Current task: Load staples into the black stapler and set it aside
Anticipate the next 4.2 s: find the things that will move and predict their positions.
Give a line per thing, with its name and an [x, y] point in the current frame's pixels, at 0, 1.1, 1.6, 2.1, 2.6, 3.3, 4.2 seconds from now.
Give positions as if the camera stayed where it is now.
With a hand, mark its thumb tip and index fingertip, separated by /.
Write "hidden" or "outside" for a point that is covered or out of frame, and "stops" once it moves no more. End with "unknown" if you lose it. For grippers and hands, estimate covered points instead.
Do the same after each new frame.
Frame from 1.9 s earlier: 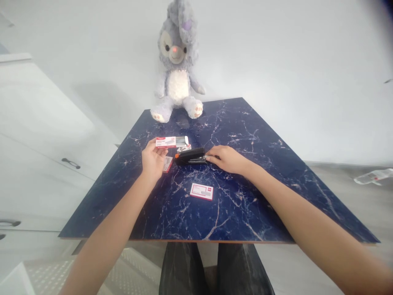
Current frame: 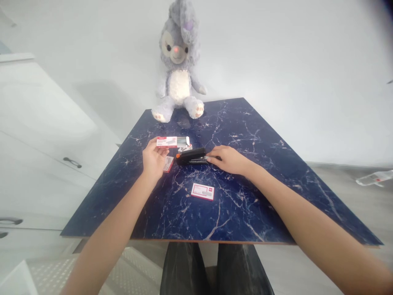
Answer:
red and white staple box: [168, 143] [195, 155] [195, 159] [192, 174] [194, 180] stops
left hand: [160, 142]/[159, 140] [185, 157]/[187, 150] [189, 164]/[197, 151] [187, 168]/[191, 163] [180, 163]/[184, 152] [180, 164]/[182, 152] [180, 164]/[183, 147]
right hand: [208, 158]/[205, 158] [208, 153]/[207, 159] [206, 162]/[201, 159] [225, 143]/[220, 142] [220, 150]/[216, 152] [209, 167]/[207, 136] [201, 172]/[206, 137]

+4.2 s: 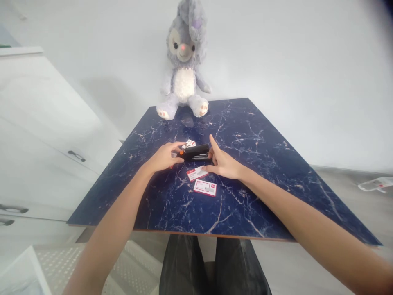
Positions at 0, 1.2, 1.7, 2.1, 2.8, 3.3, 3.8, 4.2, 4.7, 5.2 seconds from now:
black stapler with orange button: [195, 152] [205, 149] stops
red and white staple box: [197, 173] [197, 173] [197, 173] [198, 178] [190, 166] [197, 165] [197, 162] [197, 162] [194, 161] [186, 151]
red and white staple box: hidden hidden [196, 167] [197, 174] [191, 162] [197, 162] [197, 159] [197, 158] [193, 158] [188, 148]
left hand: [184, 160]/[187, 143] [189, 158]/[191, 146] [196, 175]/[196, 162] [192, 184]/[200, 175] [192, 176]/[192, 165] [200, 172]/[195, 163] [199, 167]/[199, 159] [200, 166]/[200, 154] [195, 165]/[198, 149] [190, 158]/[190, 140]
right hand: [204, 168]/[211, 134] [206, 165]/[207, 137] [206, 164]/[205, 138] [206, 165]/[204, 139] [206, 166]/[203, 140] [206, 165]/[203, 139] [198, 194]/[202, 190] [199, 193]/[199, 191] [196, 185]/[197, 183] [207, 203]/[203, 211]

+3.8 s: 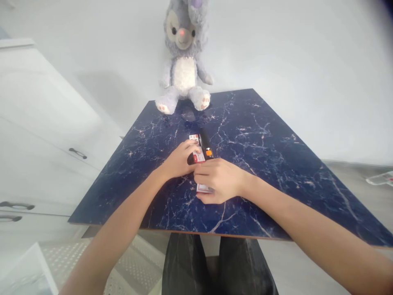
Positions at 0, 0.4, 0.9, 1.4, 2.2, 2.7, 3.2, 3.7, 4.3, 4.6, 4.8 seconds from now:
red and white staple box: [199, 159] [199, 159] [196, 158] [189, 147] [193, 163] [197, 161] stops
red and white staple box: [198, 156] [199, 155] [195, 154] [189, 144] [192, 158] [196, 158] stops
red and white staple box: [204, 188] [205, 187] [205, 184] [204, 183] [198, 163] [196, 153] stops
left hand: [201, 164]/[201, 155] [202, 163]/[202, 150] [197, 162]/[200, 145] [192, 155]/[191, 135] [193, 168]/[199, 147] [198, 168]/[203, 142] [200, 166]/[201, 140] [199, 165]/[202, 141] [200, 165]/[198, 136] [199, 166]/[195, 135] [200, 167]/[192, 134]
right hand: [200, 192]/[205, 188] [202, 191]/[201, 189] [198, 183]/[200, 181] [210, 203]/[206, 211] [203, 195]/[192, 192] [209, 158]/[208, 165] [210, 150]/[213, 152] [210, 150]/[213, 151] [211, 148]/[209, 145] stops

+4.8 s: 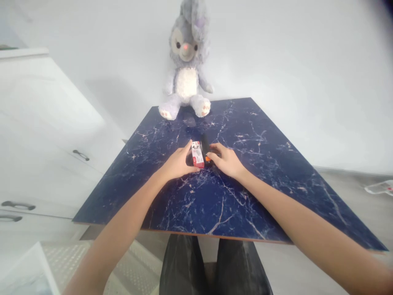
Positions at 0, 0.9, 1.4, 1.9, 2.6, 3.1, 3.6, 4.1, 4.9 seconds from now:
black stapler with orange button: [206, 151] [280, 125] [277, 132] stops
red and white staple box: [199, 165] [265, 142] stops
red and white staple box: [198, 161] [266, 139] stops
red and white staple box: [198, 157] [267, 133] stops
small white printed box: [196, 147] [268, 126] [264, 126] [261, 127] stops
left hand: [200, 170]/[192, 139] [264, 146]/[250, 123] [187, 141]/[180, 131] [194, 149]/[195, 146] [184, 145]/[187, 144] [189, 144]/[192, 144] [192, 148]/[196, 148] [199, 151]/[202, 151] [204, 156]/[207, 155]
right hand: [209, 153]/[208, 147] [298, 125]/[293, 124] [247, 132]/[260, 112] [222, 147]/[224, 136] [218, 153]/[215, 149] [217, 152]/[213, 147] [216, 154]/[213, 149] stops

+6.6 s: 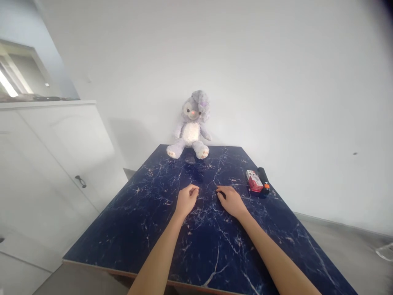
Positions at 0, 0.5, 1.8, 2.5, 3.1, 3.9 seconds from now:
black stapler with orange button: [264, 181] [264, 181] [262, 179] [182, 175] [165, 176] [165, 180]
red and white staple box: [255, 189] [255, 189] [254, 190] [176, 186] [154, 179] [153, 179]
red and white staple box: [255, 187] [255, 187] [254, 187] [175, 183] [154, 177] [152, 178]
red and white staple box: [255, 183] [255, 183] [253, 183] [176, 179] [155, 175] [154, 175]
small white printed box: [251, 175] [251, 175] [250, 176] [176, 172] [160, 170] [162, 171]
left hand: [196, 191]/[200, 191] [198, 190]/[202, 192] [171, 184]/[174, 184] [158, 178]/[162, 178] [157, 181]/[152, 173] [153, 180]/[151, 177]
right hand: [219, 193]/[215, 192] [219, 191]/[214, 191] [260, 182]/[262, 182] [181, 179]/[183, 177] [173, 179]/[171, 167] [179, 176]/[176, 176]

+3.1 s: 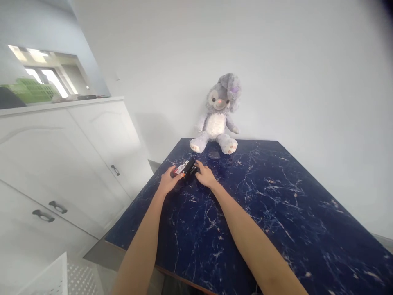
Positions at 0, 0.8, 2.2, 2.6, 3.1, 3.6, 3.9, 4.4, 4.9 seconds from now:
red and white staple box: [180, 168] [179, 168] [175, 163] [180, 162] [199, 177] [203, 182] [202, 182] [203, 187] [205, 189]
left hand: [182, 174]/[177, 167] [178, 173]/[176, 170] [172, 166]/[171, 163] [176, 167]/[175, 161] [196, 180]/[196, 174] [199, 185]/[198, 182] [199, 185]/[197, 181] [202, 188]/[201, 186] [202, 187]/[203, 186]
right hand: [199, 173]/[196, 161] [205, 171]/[201, 171] [211, 170]/[212, 164] [217, 176]/[213, 174] [221, 186]/[216, 184] [217, 188]/[215, 182] [218, 184]/[217, 188] [216, 187]/[212, 184] [220, 187]/[215, 184]

